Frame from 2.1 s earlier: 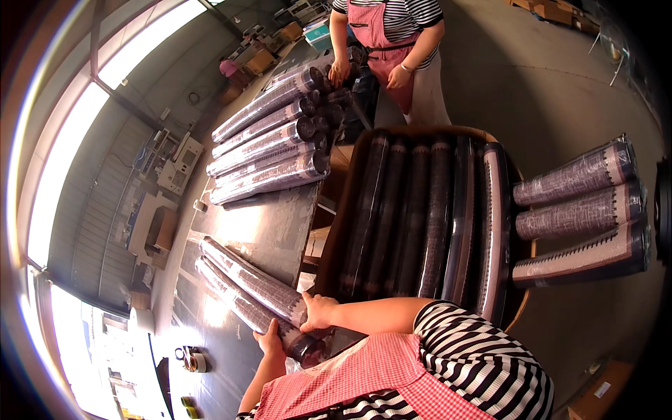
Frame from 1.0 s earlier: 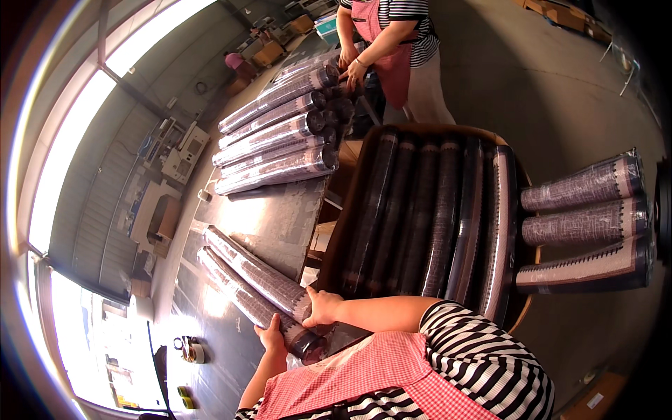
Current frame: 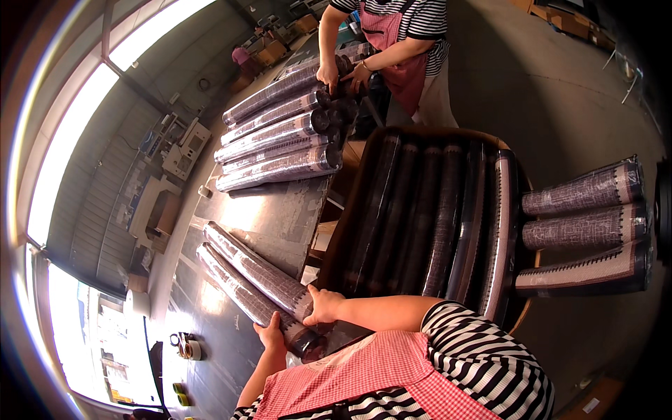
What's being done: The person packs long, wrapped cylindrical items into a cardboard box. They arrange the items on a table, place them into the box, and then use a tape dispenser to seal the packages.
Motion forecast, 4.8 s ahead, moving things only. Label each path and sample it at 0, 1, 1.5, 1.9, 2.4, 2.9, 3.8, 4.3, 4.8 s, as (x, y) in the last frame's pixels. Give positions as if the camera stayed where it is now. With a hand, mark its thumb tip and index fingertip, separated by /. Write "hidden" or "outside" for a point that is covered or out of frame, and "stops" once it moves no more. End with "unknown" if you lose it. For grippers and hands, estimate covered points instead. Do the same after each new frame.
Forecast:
plastic-wrapped purple rolled mat: (256, 300) (257, 302) (257, 302) (257, 303) (259, 304) (253, 261) (261, 244) stops
plastic-wrapped purple rolled mat: hidden (265, 274) (265, 274) (265, 273) (269, 274) (256, 234) (269, 216) stops

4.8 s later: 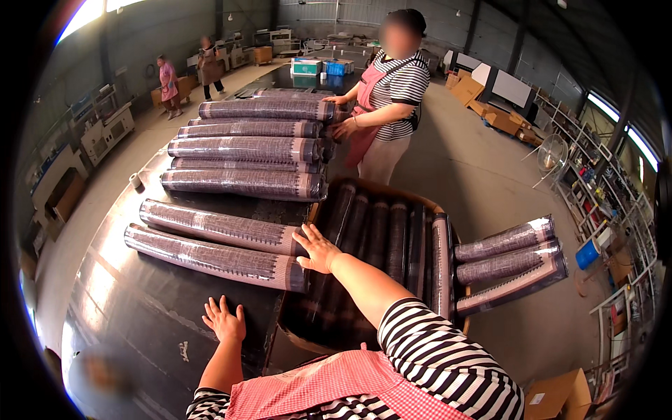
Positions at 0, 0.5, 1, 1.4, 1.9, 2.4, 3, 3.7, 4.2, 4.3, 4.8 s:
plastic-wrapped purple rolled mat: (213, 258) (213, 258) (213, 258) (213, 258) (213, 258) (210, 263) (227, 252) (224, 237) (217, 240) stops
plastic-wrapped purple rolled mat: (225, 229) (225, 229) (225, 229) (225, 229) (225, 229) (219, 229) (235, 221) (220, 211) (225, 215) stops

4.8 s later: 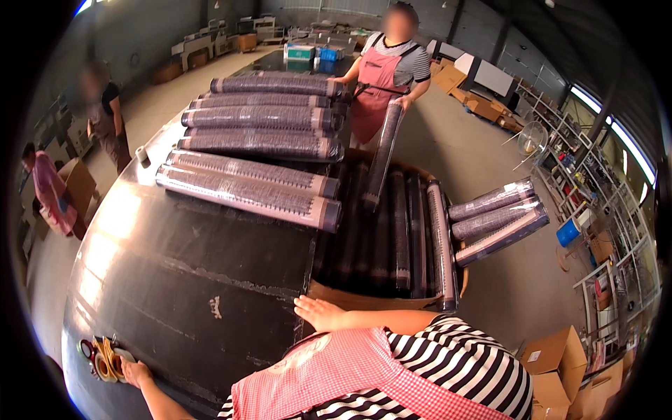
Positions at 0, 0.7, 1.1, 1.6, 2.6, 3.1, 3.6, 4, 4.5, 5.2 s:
yellow tape dispenser with clear tape: (118, 364) (142, 364) (154, 368) (165, 369) (254, 305) (254, 306) (254, 306) (250, 305) (227, 304) (223, 317)
left hand: (136, 364)/(118, 356) (164, 369)/(146, 365) (189, 355)/(167, 351) (157, 377)/(153, 376) (260, 359)/(257, 352) (263, 361)/(261, 356) (264, 362)/(262, 357) (262, 354)/(261, 353) (290, 386)/(283, 376) unknown
right hand: (308, 325)/(295, 308) (307, 320)/(299, 309) (314, 329)/(306, 310) (227, 366)/(207, 360) (269, 328)/(263, 309) (268, 329)/(260, 309) (268, 330)/(261, 309) (264, 326)/(257, 307) (241, 314)/(236, 296) outside

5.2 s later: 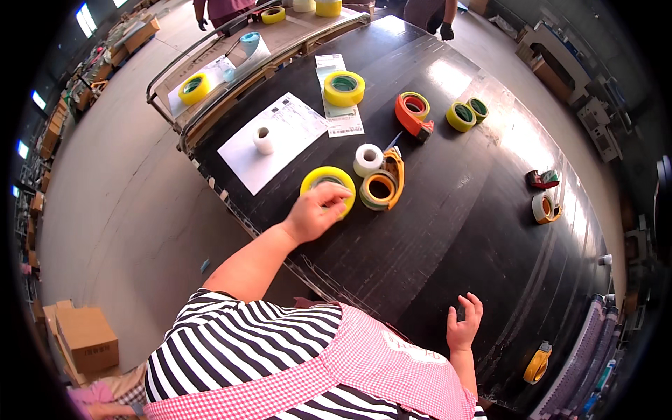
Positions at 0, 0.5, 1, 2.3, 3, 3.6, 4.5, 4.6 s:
large yellow tape roll with green core: (343, 88) (343, 88) (346, 90) (322, 85) (318, 83) (318, 80) (323, 89) (324, 88)
pale blue label backing strip: (336, 84) (336, 84) (336, 84) (341, 97) (331, 89) (338, 106) stops
left hand: (343, 207)/(348, 196) (342, 124)/(336, 116) (348, 118)/(347, 98) (336, 94)/(326, 88) (328, 88)/(323, 86) (330, 92)/(320, 84) (329, 101)/(328, 84) (329, 100)/(327, 82)
right hand: (453, 311)/(461, 300) (421, 279)/(439, 265) (419, 282)/(437, 267) (353, 100)/(350, 100) (336, 105)/(331, 86) (353, 106)/(356, 100) (473, 289)/(479, 276) (474, 303)/(481, 290)

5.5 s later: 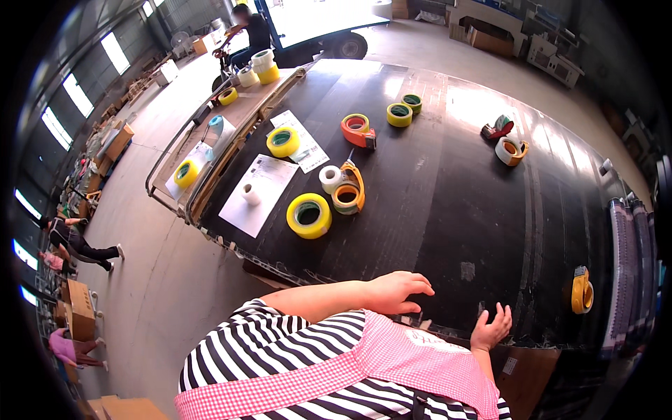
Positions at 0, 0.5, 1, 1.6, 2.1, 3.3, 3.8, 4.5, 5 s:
plastic-wrapped purple rolled mat: (620, 275) (620, 275) (620, 275) (620, 275) (620, 275) (605, 298) (603, 300) (604, 281) (604, 281)
yellow tape dispenser with clear tape: (582, 291) (582, 291) (582, 291) (581, 292) (504, 254) (567, 276) (602, 306) (534, 273) (597, 306)
left hand: (417, 311)/(432, 295) (490, 375)/(508, 358) (527, 362)/(538, 353) (563, 315)/(579, 304) (475, 271)/(489, 265) (543, 289)/(549, 285) (587, 320)/(591, 320) (513, 287)/(505, 274) (559, 294)/(560, 287)
right hand: (487, 315)/(501, 305) (531, 369)/(537, 360) (512, 387)/(518, 379) (520, 398)/(522, 394) (564, 357)/(567, 352) (590, 360)/(595, 358) (587, 360)/(600, 357) (611, 361)/(619, 354) (565, 322)/(574, 301)

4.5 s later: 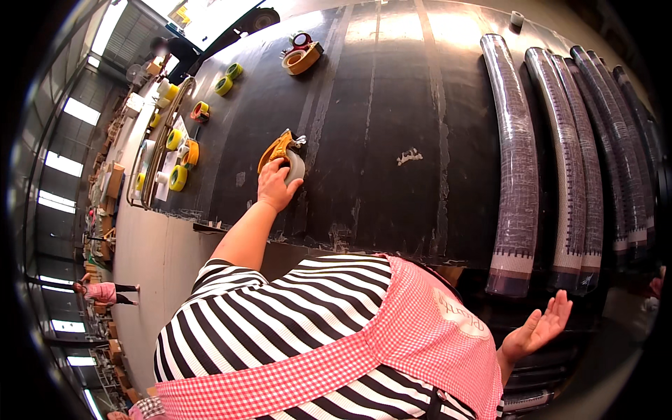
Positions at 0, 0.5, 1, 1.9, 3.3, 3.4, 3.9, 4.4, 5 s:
yellow tape dispenser with clear tape: (282, 161) (316, 180) (326, 177) (306, 179) (348, 220) (349, 217) (341, 214) (356, 210) (374, 217)
left hand: (299, 181)/(288, 170) (334, 177)/(342, 168) (341, 169)/(358, 167) (347, 183)/(344, 182) (301, 146)/(300, 151) (297, 143)/(298, 150) (310, 116)/(317, 125) (308, 102)/(317, 109) (256, 65)/(265, 65)
right hand: (538, 308)/(564, 297) (349, 213)/(364, 182) (349, 213)/(360, 194) (364, 240)/(379, 212) (381, 264)/(398, 245) (384, 261)/(399, 242) (388, 258)/(392, 235) (392, 253)/(404, 239) (399, 252)/(416, 250)

